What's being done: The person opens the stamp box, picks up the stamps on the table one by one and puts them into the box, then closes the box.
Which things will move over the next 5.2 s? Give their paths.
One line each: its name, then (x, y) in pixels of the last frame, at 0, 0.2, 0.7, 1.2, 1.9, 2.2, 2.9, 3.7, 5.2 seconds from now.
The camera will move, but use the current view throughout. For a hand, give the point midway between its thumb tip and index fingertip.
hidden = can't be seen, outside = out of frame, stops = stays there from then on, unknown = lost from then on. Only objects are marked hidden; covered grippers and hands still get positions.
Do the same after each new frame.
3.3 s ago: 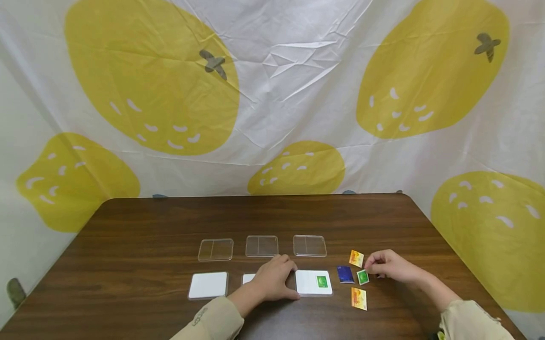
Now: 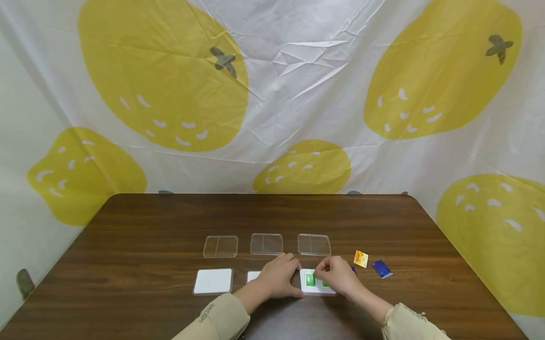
orange and yellow stamp: (363, 300) (363, 300) (363, 300) (363, 300) (363, 300) (363, 300) (363, 299) (363, 298) (328, 286)
left hand: (303, 277) (303, 277) (303, 277) (303, 276) (263, 272) (259, 278) stops
right hand: (316, 268) (317, 269) (317, 268) (319, 261) (334, 260) (339, 263) (364, 285) (364, 289) (336, 273)

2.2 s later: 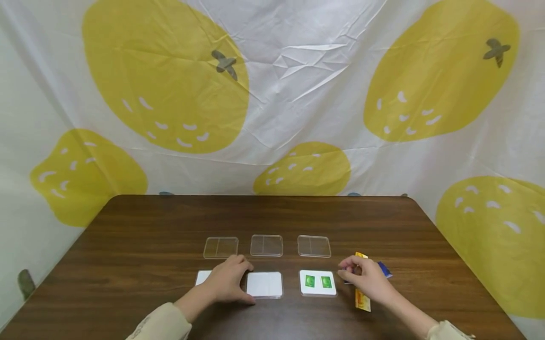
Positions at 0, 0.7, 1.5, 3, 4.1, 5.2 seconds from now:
orange and yellow stamp: (363, 300) (362, 300) (363, 299) (328, 287) (274, 282) (273, 283)
right hand: (339, 265) (363, 286) (364, 290) (335, 274) (281, 267) (282, 269)

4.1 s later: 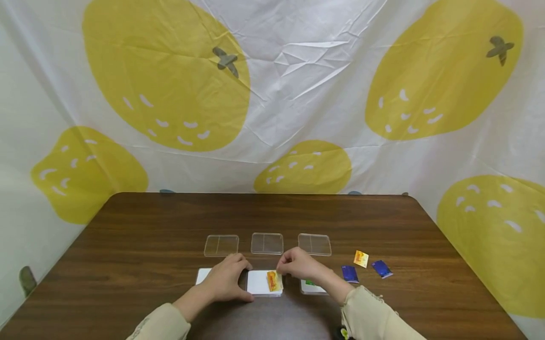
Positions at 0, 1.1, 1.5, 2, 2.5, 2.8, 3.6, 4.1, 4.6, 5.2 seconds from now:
right hand: (281, 266) (282, 268) (282, 267) (282, 265) (314, 247) (349, 243) (363, 252) (363, 253) (365, 251) (368, 247)

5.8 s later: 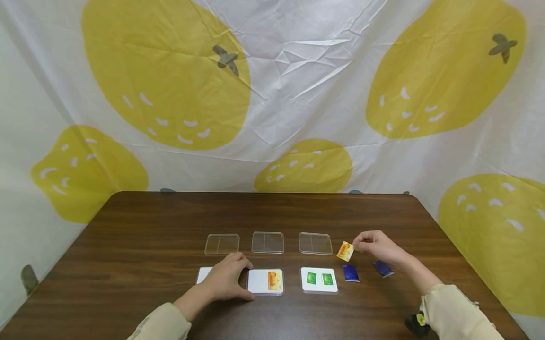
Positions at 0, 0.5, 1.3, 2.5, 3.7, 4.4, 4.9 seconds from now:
orange and yellow stamp: (345, 251) (309, 256) (260, 276) (258, 280) stops
left hand: (258, 276) (257, 276) (258, 276) (258, 277) (227, 267) (209, 273) (209, 273)
right hand: (351, 242) (318, 246) (272, 265) (268, 266) (330, 253) (349, 262) (352, 263)

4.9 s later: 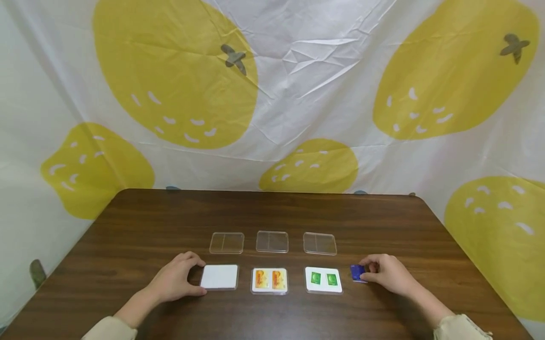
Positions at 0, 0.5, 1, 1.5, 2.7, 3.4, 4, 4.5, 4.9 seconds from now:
dark blue stamp: (359, 273) (360, 272) (358, 270) (316, 261) (227, 276) stops
right hand: (357, 265) (360, 261) (362, 257) (323, 249) (239, 261) (240, 262) (239, 261) (271, 245) (342, 244)

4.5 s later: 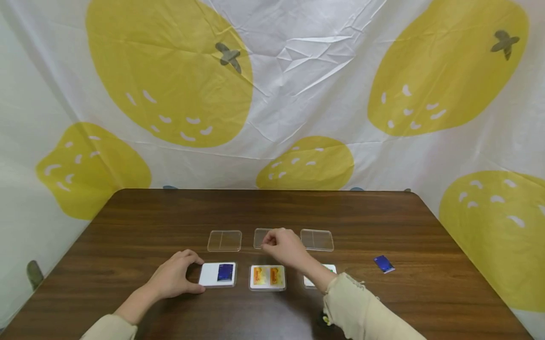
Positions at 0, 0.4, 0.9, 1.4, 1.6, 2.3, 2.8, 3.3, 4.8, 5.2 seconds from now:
right hand: (268, 242) (339, 240) (382, 252) (382, 260) (382, 259) (381, 254) stops

